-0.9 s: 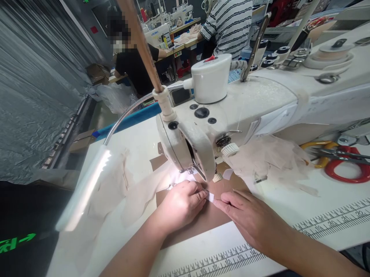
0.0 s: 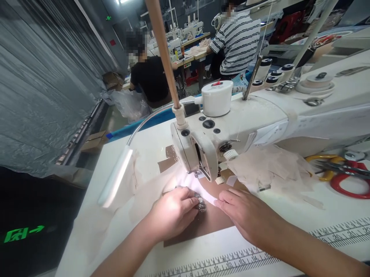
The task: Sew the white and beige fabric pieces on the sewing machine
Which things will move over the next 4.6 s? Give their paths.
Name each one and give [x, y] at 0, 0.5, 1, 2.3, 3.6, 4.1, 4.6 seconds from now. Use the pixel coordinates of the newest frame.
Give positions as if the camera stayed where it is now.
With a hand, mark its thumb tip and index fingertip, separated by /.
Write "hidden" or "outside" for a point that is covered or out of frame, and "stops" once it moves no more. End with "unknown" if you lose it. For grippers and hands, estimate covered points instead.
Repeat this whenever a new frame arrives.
white and beige fabric piece: [172, 179] [171, 178] [171, 176] [172, 173] [171, 168] stops
left hand: [198, 207]/[202, 202] [196, 201]/[200, 188] [198, 202]/[199, 184] [199, 200]/[201, 189] [197, 201]/[199, 187] [197, 201]/[200, 188] [196, 198]/[199, 186]
right hand: [233, 211]/[220, 213] [231, 206]/[221, 212] [229, 205]/[217, 209] [217, 200]/[211, 207] [208, 193]/[203, 196] [212, 188]/[202, 191] [210, 187]/[197, 185]

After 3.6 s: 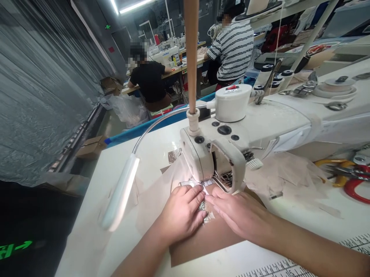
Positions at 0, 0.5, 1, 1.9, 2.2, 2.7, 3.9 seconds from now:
white and beige fabric piece: [175, 175] [177, 174] [176, 174] [172, 170] [173, 168] [173, 169] [192, 272]
left hand: [206, 212]/[207, 195] [207, 212]/[208, 197] [205, 209]/[207, 195] [197, 194]/[200, 191] [196, 195]/[201, 188] [177, 188]/[179, 179] [211, 248]/[214, 227]
right hand: [217, 202]/[212, 206] [221, 197]/[210, 200] [219, 196]/[204, 193] [221, 194]/[205, 194] [222, 193]/[205, 193] unknown

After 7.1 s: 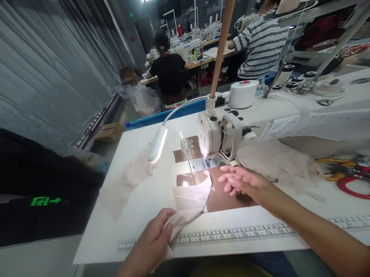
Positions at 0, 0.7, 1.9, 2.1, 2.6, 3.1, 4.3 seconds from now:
white and beige fabric piece: [189, 200] [208, 214] [208, 200] [208, 200] [211, 205] stops
left hand: [173, 221]/[176, 216] [212, 260]/[215, 244] [209, 180]/[216, 172] [208, 180]/[215, 171] [208, 182]/[212, 176] [226, 242]/[224, 249] [213, 180]/[213, 182]
right hand: [230, 177]/[220, 173] [219, 196]/[208, 188] [221, 189]/[210, 183] [220, 188]/[209, 182] [225, 188]/[214, 184] [246, 215]/[237, 203] [226, 196]/[230, 206]

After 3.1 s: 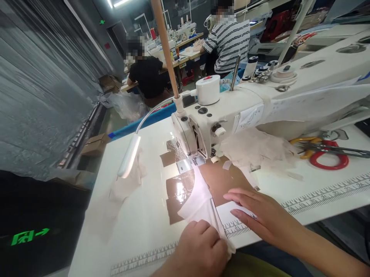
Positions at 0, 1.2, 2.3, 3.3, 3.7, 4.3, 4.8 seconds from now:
left hand: [220, 241]/[219, 249] [201, 180]/[202, 181] [199, 182]/[201, 171] [197, 180]/[201, 177] [198, 184]/[202, 179] [198, 183]/[198, 184] [198, 180]/[201, 175]
right hand: [234, 209]/[225, 198] [214, 194]/[220, 203] [213, 190]/[216, 199] [213, 188]/[207, 191] [210, 185]/[207, 190] [212, 184]/[202, 183] [212, 181]/[205, 184]

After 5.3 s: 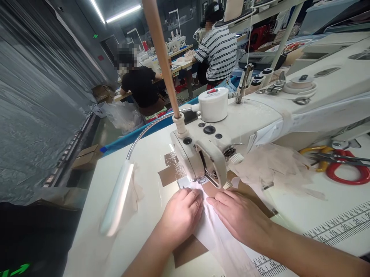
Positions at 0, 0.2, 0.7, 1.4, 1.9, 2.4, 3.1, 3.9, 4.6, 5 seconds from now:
white and beige fabric piece: [216, 235] [216, 234] [215, 231] [215, 231] [214, 230] [213, 229] [211, 226] [175, 242] [183, 272] [181, 276]
left hand: [202, 204]/[206, 200] [202, 203]/[206, 196] [197, 199]/[204, 190] [196, 202]/[206, 193] [196, 203]/[206, 193] [192, 197]/[203, 188] [188, 197]/[200, 187] outside outside outside/[130, 264]
right hand: [220, 205]/[210, 206] [220, 204]/[209, 203] [221, 203]/[208, 200] [221, 204]/[208, 201] [221, 203]/[207, 199] [220, 203]/[206, 197] [218, 200]/[205, 197] [217, 206]/[205, 201] [230, 242]/[240, 253] [232, 201]/[223, 191]

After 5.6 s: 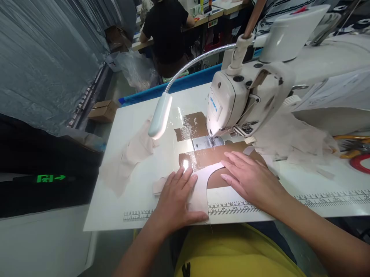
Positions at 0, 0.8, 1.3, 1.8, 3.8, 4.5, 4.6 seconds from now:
white and beige fabric piece: [194, 192] [189, 191] [183, 190] [124, 189] [139, 175] stops
white and beige fabric piece: hidden hidden hidden hidden [314, 120] [208, 185] [206, 195]
left hand: [206, 218]/[197, 176] [178, 224]/[169, 188] [151, 197]/[157, 190] [99, 202]/[95, 206] unknown
right hand: [225, 173]/[222, 161] [209, 192]/[205, 167] [211, 164]/[215, 172] [172, 145]/[178, 147] [355, 122]/[328, 134] [261, 205]/[239, 184] [250, 212]/[223, 176]

